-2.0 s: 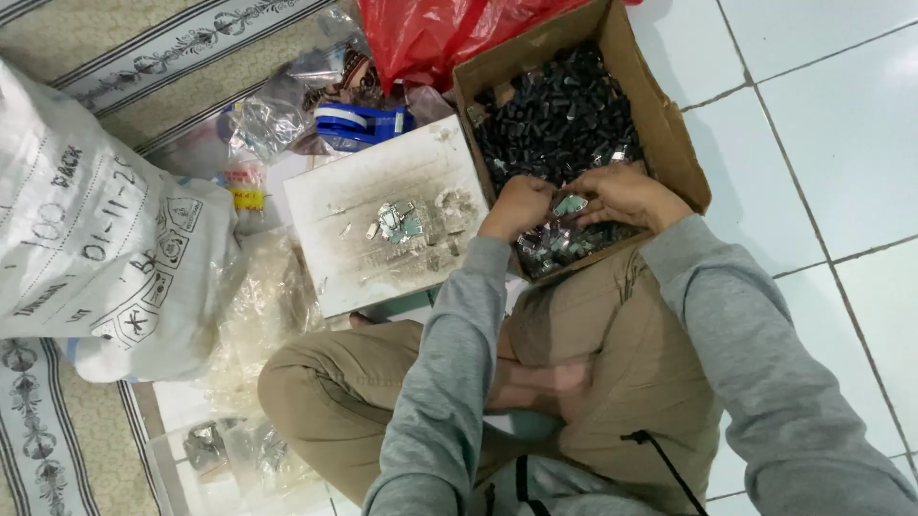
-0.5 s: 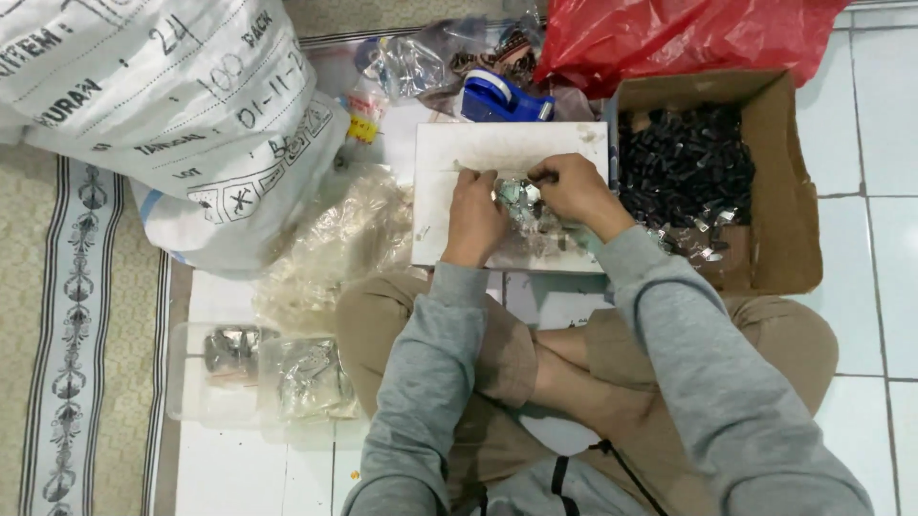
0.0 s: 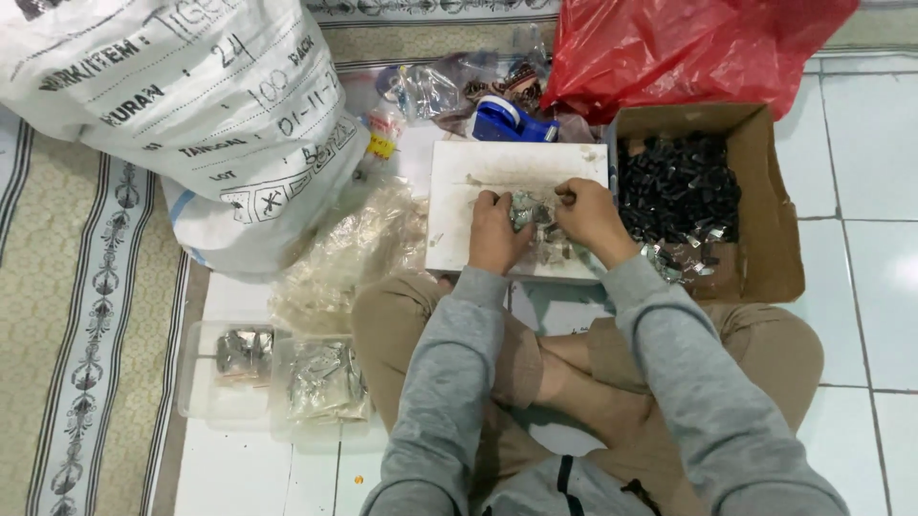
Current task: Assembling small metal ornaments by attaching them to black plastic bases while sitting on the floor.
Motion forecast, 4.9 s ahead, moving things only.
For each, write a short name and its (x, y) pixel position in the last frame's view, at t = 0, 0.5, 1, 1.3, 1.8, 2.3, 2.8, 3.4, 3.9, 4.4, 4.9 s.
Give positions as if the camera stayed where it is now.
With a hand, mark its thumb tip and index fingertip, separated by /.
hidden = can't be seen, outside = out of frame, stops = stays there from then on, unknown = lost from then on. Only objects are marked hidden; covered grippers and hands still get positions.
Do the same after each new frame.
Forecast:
small clear plastic bag: hidden hidden hidden hidden hidden (408, 214) (458, 216) (451, 223) (424, 215) (489, 229) (510, 244)
left hand: (531, 229)/(508, 194) (530, 244)/(520, 219) (514, 266)/(505, 247) (443, 224)/(440, 220) (411, 217)/(414, 217) (406, 206)/(397, 216) (436, 210)/(441, 211) (422, 217)/(426, 219) (395, 207)/(398, 202) (468, 219)/(453, 200) (505, 236)/(508, 230)
right hand: (566, 211)/(558, 193) (566, 236)/(570, 204) (553, 236)/(557, 202) (550, 232)/(556, 200) (557, 237)/(557, 208) (569, 238)/(568, 212) (548, 235)/(551, 216) (483, 231)/(484, 224) (482, 251)/(479, 244) (515, 233)/(514, 223) (518, 240)/(517, 227)

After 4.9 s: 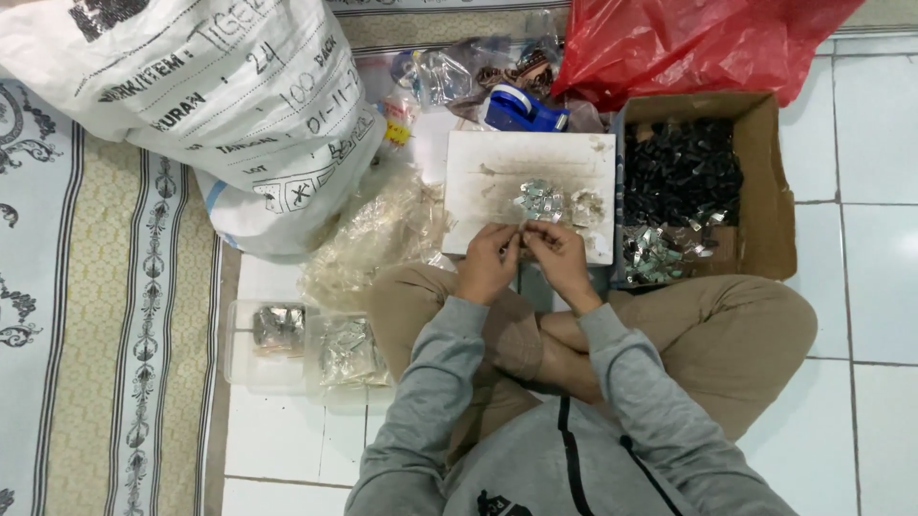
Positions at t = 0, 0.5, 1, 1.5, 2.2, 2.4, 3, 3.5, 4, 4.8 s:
small clear plastic bag: (519, 241) (520, 244) (520, 241) (525, 241) (523, 236) (520, 233) (505, 219) stops
left hand: (515, 235)/(518, 228) (508, 233)/(511, 227) (516, 236)/(514, 232) (541, 261)/(532, 214) (531, 243)/(526, 214) (522, 245)/(524, 213) (511, 228)/(500, 202) (514, 229)/(503, 205) (516, 225)/(504, 199) (517, 221)/(503, 197)
right hand: (526, 237)/(526, 223) (526, 237)/(528, 226) (536, 237)/(533, 226) (541, 229)/(539, 218) (529, 230)/(537, 220) (522, 239)/(519, 231) (520, 232)/(524, 181) (538, 210)/(528, 193) (545, 198)/(534, 184) (523, 197)/(518, 186)

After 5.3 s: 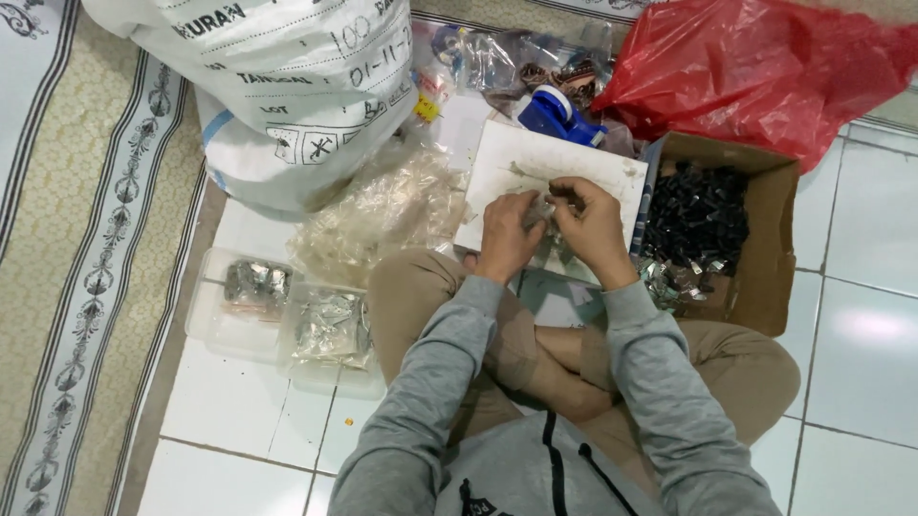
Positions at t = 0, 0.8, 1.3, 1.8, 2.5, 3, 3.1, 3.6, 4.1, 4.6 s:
right hand: (559, 204)/(551, 186) (561, 236)/(573, 212) (551, 221)/(549, 193) (560, 206)/(560, 197) (560, 223)/(563, 199) (582, 207)/(576, 198) (587, 200)/(585, 191) (548, 207)/(551, 196) (561, 208)/(555, 199) (542, 220)/(542, 216)

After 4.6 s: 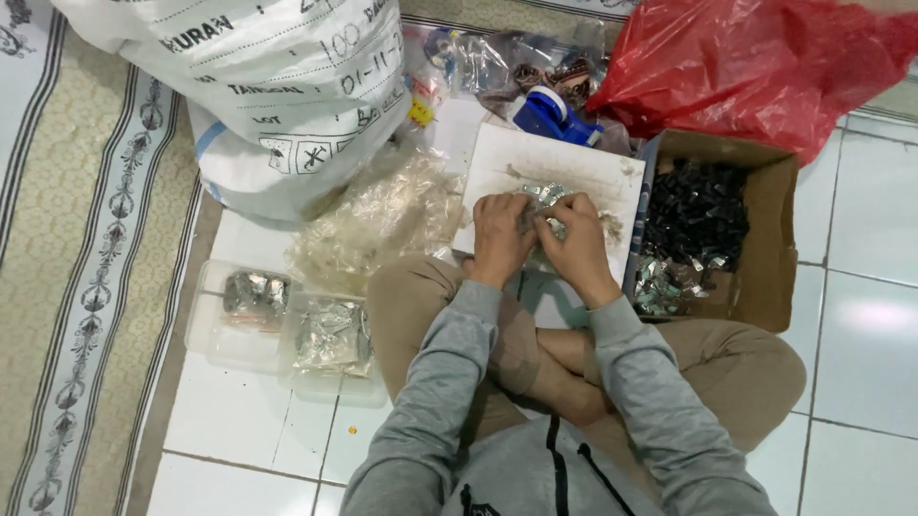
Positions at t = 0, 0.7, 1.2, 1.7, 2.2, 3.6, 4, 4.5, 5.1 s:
right hand: (537, 222)/(537, 218) (557, 250)/(576, 229) (542, 236)/(535, 185) (559, 229)/(557, 201) (567, 231)/(570, 205) (548, 218)/(551, 203) (558, 218)/(550, 206) (547, 215)/(545, 197) (562, 258)/(603, 221)

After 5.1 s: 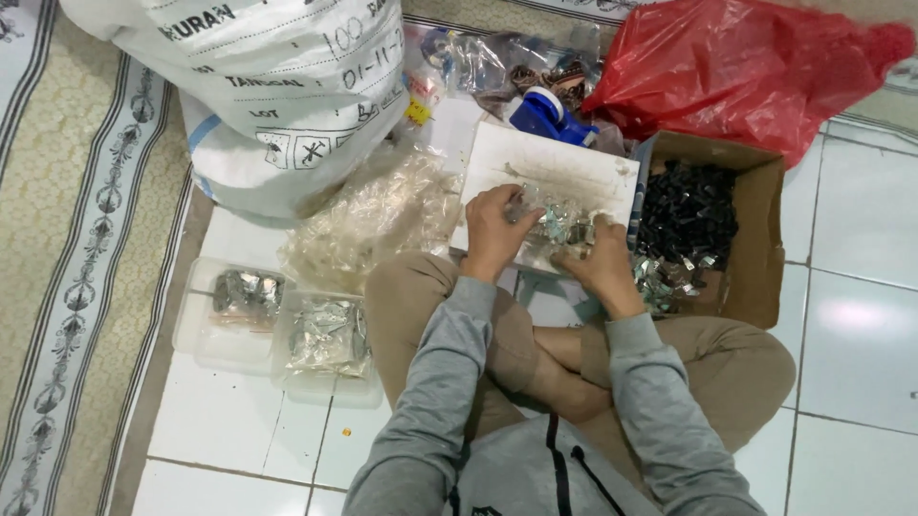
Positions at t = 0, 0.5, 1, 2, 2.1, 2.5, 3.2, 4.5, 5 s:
right hand: (558, 256)/(597, 219) (553, 220)/(561, 199) (548, 217)/(543, 208) (570, 211)/(563, 201) (581, 205)/(575, 194) (556, 214)/(548, 202) (550, 247)/(586, 195) (567, 206)/(565, 200) (544, 213)/(536, 199)

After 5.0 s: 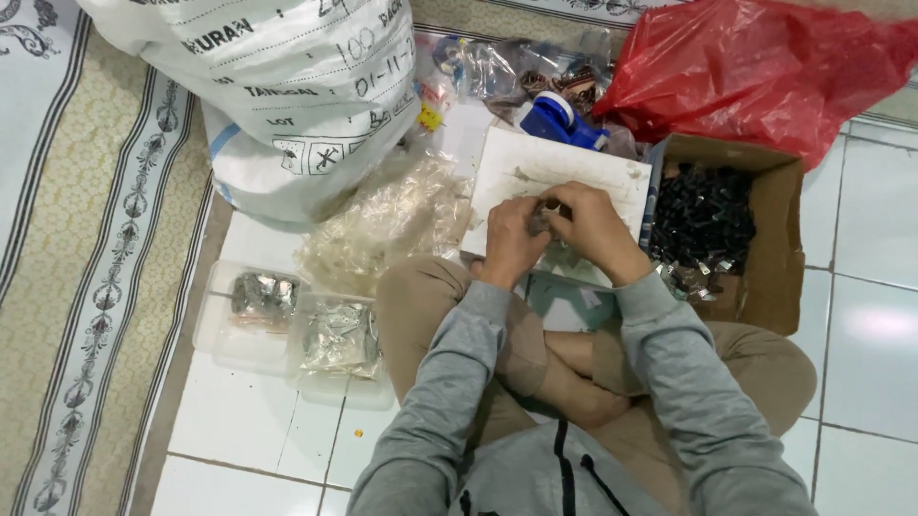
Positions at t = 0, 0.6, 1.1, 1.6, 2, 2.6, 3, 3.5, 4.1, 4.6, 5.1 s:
right hand: (551, 216)/(543, 202) (566, 235)/(571, 219) (556, 219)/(554, 200) (565, 238)/(552, 203) (564, 233)/(553, 211) (568, 226)/(568, 211) (574, 222)/(572, 206) (552, 212)/(550, 201) (570, 230)/(570, 211) (552, 228)/(547, 211) (586, 247)/(563, 211)

